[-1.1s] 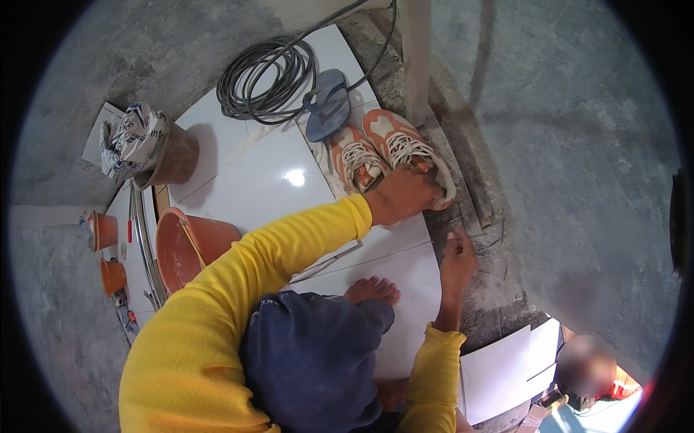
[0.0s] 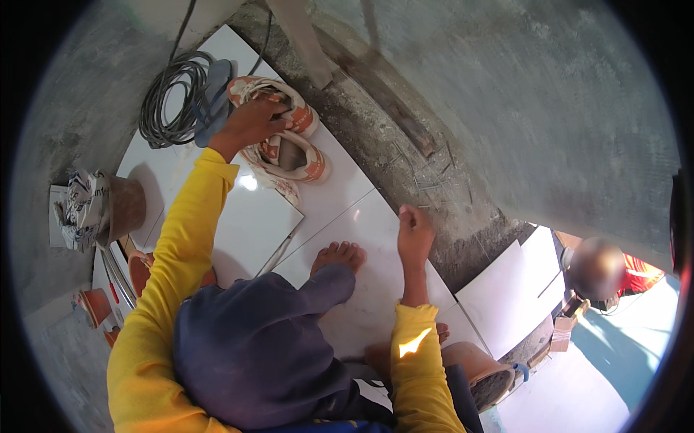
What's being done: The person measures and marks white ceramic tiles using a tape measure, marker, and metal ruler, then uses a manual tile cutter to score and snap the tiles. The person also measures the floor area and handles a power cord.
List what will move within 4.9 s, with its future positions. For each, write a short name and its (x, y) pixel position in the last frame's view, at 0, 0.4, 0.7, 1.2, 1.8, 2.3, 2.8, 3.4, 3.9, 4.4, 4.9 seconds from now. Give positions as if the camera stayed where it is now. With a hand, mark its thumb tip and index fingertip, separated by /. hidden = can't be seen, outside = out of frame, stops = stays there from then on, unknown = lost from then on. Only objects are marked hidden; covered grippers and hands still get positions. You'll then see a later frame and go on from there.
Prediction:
bunch of metal nails: (425, 173) (425, 173) (425, 173) (425, 173) (425, 173) (425, 173) (398, 164) (398, 162) (390, 176) (427, 191) (430, 194)
left hand: (289, 124)/(285, 112) (382, 152)/(375, 148) (395, 165)/(387, 161) (395, 166)/(401, 166) (398, 165)/(403, 160) (396, 167)/(395, 162) (402, 163)/(407, 165) (391, 158)/(400, 161) (394, 161)/(401, 171) (425, 194)/(419, 179) (420, 196)/(413, 188)
right hand: (403, 213)/(404, 207) (416, 181)/(420, 179) (425, 199)/(428, 194) (430, 215)/(433, 210) (447, 160)/(452, 157) (444, 160)/(451, 159) (443, 159)/(451, 166) (393, 167)/(394, 166) (470, 199)/(476, 195) (455, 194)/(449, 184) (453, 198)/(452, 193)

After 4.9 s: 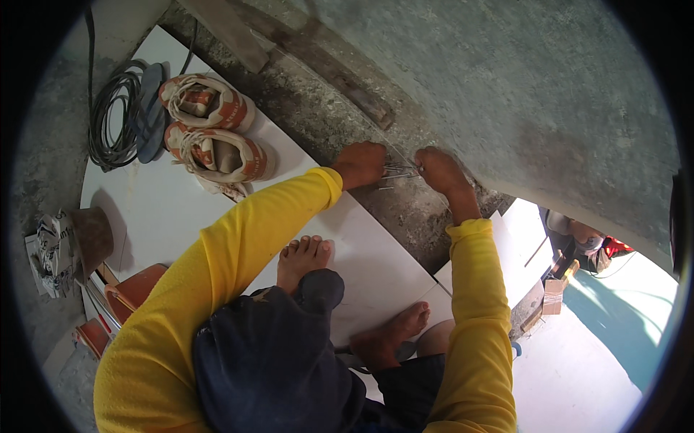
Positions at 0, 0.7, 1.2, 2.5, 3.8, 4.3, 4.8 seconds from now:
bunch of metal nails: (393, 171) (399, 177) (397, 173) (346, 185) (349, 179) (311, 197) (320, 199)
left hand: (383, 172)/(375, 163) (391, 182)/(384, 170) (391, 175)/(383, 166) (348, 182)/(348, 191) (335, 167)/(351, 172) (304, 175)/(318, 175) (312, 177)/(321, 183)
right hand: (422, 169)/(420, 163) (426, 183)/(429, 175) (425, 181)/(429, 177) (396, 189)/(399, 185) (362, 194)/(357, 197) (298, 213)/(309, 185) (383, 151)/(380, 144)

